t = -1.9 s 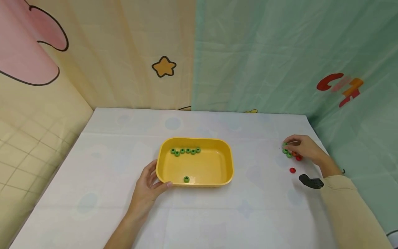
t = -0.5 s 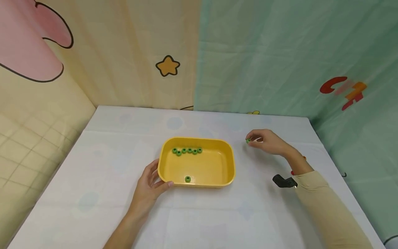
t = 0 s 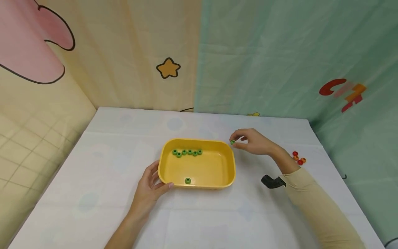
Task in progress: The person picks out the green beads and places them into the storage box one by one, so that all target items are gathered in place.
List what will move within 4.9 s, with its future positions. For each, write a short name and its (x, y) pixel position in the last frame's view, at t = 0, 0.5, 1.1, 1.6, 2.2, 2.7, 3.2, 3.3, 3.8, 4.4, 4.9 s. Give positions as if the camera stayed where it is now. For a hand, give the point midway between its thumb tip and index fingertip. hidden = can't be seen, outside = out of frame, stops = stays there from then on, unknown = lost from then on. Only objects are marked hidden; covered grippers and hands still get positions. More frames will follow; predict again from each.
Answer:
green bead: (233, 142) (218, 143) (206, 153) stops
green bead: (287, 155) (287, 155) (287, 155) (287, 155) (287, 155) (287, 155) (287, 155) (287, 155) (286, 154) (284, 146) (272, 141)
right hand: (231, 144) (215, 144) (208, 143) (219, 143) (241, 144) (266, 142) (283, 148) (285, 150) (284, 156) (281, 147) (270, 142)

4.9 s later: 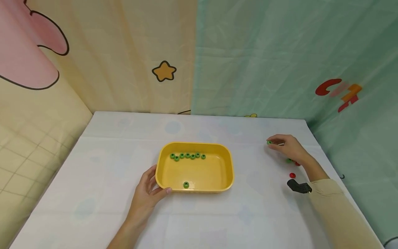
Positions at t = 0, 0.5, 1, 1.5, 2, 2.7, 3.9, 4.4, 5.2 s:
green bead: (269, 142) (257, 142) (243, 143) (232, 143) (219, 145) (208, 160) stops
green bead: (289, 160) (289, 160) (289, 160) (289, 160) (289, 160) (289, 160) (289, 160) (289, 160) (289, 152)
right hand: (268, 144) (255, 143) (241, 145) (229, 146) (217, 147) (219, 148) (268, 146) (285, 155) (287, 154)

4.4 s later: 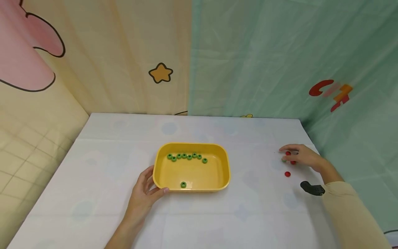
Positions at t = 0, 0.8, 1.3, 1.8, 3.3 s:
green bead: (284, 159) (284, 152) (273, 147) (257, 144) (224, 144)
right hand: (280, 155) (282, 154) (270, 147) (255, 146) (222, 146)

